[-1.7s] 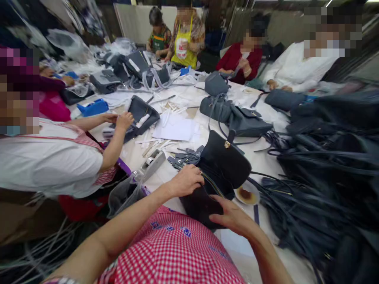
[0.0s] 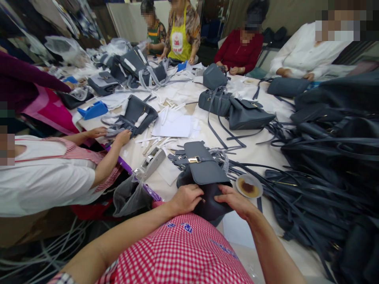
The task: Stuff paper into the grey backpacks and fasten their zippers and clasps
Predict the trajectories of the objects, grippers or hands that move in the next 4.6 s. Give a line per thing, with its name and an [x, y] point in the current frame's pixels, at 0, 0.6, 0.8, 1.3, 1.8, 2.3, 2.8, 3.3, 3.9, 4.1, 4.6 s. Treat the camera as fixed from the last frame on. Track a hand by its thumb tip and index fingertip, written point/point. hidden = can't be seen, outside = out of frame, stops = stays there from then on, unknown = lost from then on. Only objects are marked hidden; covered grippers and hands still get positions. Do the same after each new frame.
left hand: [201, 199]/[204, 198] [192, 209]/[191, 211] [167, 202]/[165, 207] [201, 191]/[206, 189] [209, 200]/[212, 206] [222, 189]/[211, 193] [222, 191]/[210, 193] [224, 191]/[210, 193] stops
right hand: [215, 199]/[207, 191] [212, 194]/[205, 186] [208, 188]/[205, 184] [228, 198]/[227, 193] [220, 197]/[216, 194] [222, 198]/[221, 199] [219, 200]/[217, 204] [216, 203]/[219, 197] [220, 204]/[217, 203] [220, 202]/[220, 197] [225, 203]/[219, 202]

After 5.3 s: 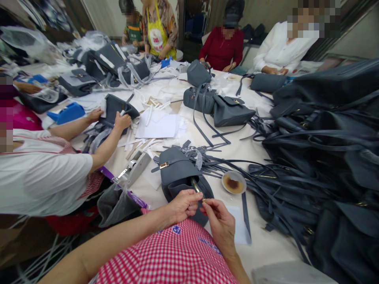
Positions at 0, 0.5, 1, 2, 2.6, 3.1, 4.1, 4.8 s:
grey backpack with gold buckle: [184, 181] [183, 182] [182, 179] [181, 178] [181, 181] [179, 180] [189, 193] [184, 176]
left hand: [205, 195]/[194, 198] [207, 193]/[194, 197] [205, 189]/[197, 195] [200, 186]/[193, 193] [199, 189]/[192, 195] [202, 203]/[190, 206] [186, 190]/[187, 188] unknown
right hand: [205, 205]/[204, 204] [208, 204]/[204, 207] [212, 196]/[209, 197] [209, 198]/[209, 200] [216, 233]/[217, 216] [198, 165]/[202, 162] [181, 199]/[185, 198] [205, 149]/[198, 149]

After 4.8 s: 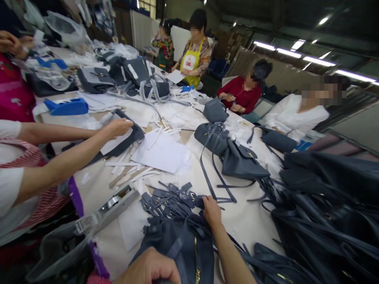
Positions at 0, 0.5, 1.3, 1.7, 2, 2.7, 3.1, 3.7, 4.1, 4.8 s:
grey backpack with gold buckle: outside [186, 271] outside outside outside outside outside outside outside outside
grey leather tag with gold eyelet: [200, 201] [212, 203] outside outside outside outside outside outside outside outside
right hand: [209, 205]/[201, 200] [224, 203]/[217, 200] outside/[183, 275] outside/[180, 263] outside outside/[159, 272] outside/[154, 281] outside/[164, 280] outside/[164, 282] outside

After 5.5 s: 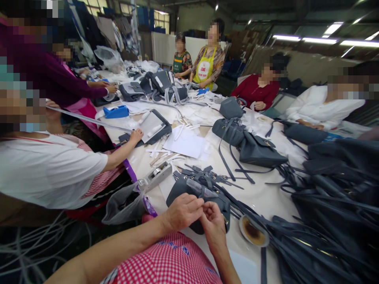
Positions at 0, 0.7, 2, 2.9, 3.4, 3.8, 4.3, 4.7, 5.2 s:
grey backpack with gold buckle: [198, 204] [199, 206] [204, 203] [207, 202] [208, 201] [209, 202] [204, 204] [197, 205] [193, 204]
grey leather tag with gold eyelet: [198, 208] [196, 213] [191, 214] [196, 192] [197, 192] [197, 195] [198, 209] [193, 205] [191, 206]
white tissue paper sheet: [245, 269] [245, 269] [245, 269] [245, 269] [247, 270] [249, 271] [241, 247] [217, 216] [206, 213]
left hand: [201, 213]/[199, 214] [198, 203]/[197, 205] [203, 198]/[201, 192] [202, 195]/[198, 194] [204, 194]/[201, 195] [204, 199]/[199, 196] [207, 234]/[209, 213] [202, 215]/[199, 215] [199, 219]/[196, 219]
right hand: [199, 209]/[205, 209] [199, 216]/[207, 222] [191, 232]/[193, 229] [248, 232]/[254, 231] [250, 279]/[252, 273] [249, 281]/[245, 279] [235, 248]/[228, 241] [230, 234]/[244, 215] [215, 218]/[236, 195]

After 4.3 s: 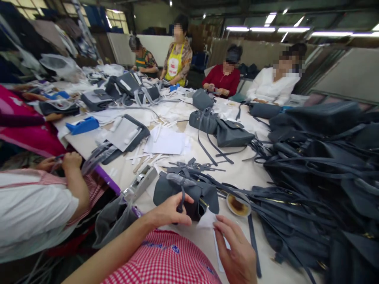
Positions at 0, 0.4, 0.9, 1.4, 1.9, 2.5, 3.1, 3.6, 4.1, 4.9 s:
grey backpack with gold buckle: [185, 197] [179, 201] [174, 201] [173, 198] [174, 197] [179, 197] [181, 195] stops
grey leather tag with gold eyelet: [181, 204] [175, 202] [173, 203] [171, 210] [169, 216] [175, 216] [176, 212] [175, 211] [174, 207] [178, 212]
white tissue paper sheet: [212, 226] [186, 207] [175, 208] [166, 226] [156, 220] [163, 214] [168, 208] [164, 205] [166, 202] [167, 204]
left hand: [191, 224]/[192, 204] [184, 209]/[181, 209] [182, 213]/[180, 214] [169, 201]/[169, 200] [172, 204]/[172, 202] [170, 191]/[168, 187] [178, 193]/[175, 194] [176, 195]/[179, 196] [179, 191]/[177, 193] [182, 189]/[179, 194]
right hand: [217, 229]/[211, 224] [210, 218]/[221, 196] [195, 207]/[212, 180] [192, 207]/[192, 212] [178, 202]/[178, 203] [173, 206]/[180, 195] [176, 203]/[182, 194] [176, 203]/[182, 193] [193, 194]/[183, 196] [181, 198]/[184, 203]

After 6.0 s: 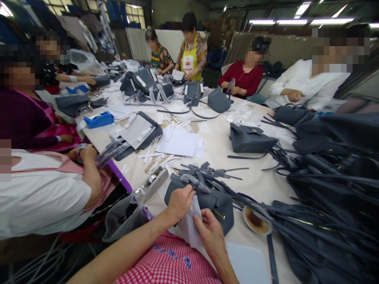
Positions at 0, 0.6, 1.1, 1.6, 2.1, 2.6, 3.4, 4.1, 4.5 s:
grey backpack with gold buckle: [200, 205] [200, 206] [200, 206] [199, 207] [197, 205] [194, 203] [194, 201] [196, 198] [196, 197]
grey leather tag with gold eyelet: hidden hidden hidden hidden hidden [186, 210] [185, 205] [182, 198] [181, 199]
white tissue paper sheet: [192, 222] [192, 225] [194, 220] [190, 222] [189, 214] [181, 214] [182, 206] [182, 199] [180, 198]
left hand: [193, 192]/[193, 197] [193, 195]/[193, 198] [197, 204]/[193, 202] [193, 200]/[193, 200] [195, 206]/[193, 200] [186, 212]/[187, 208] [184, 199]/[185, 204] [185, 193]/[186, 195] [182, 196]/[180, 198]
right hand: [194, 214]/[197, 220] [196, 216]/[198, 221] [196, 216]/[198, 219] [193, 222]/[192, 220] [195, 204]/[197, 211] [188, 195]/[191, 197] [191, 187]/[192, 186] [186, 185]/[188, 181] [186, 182]/[190, 183]

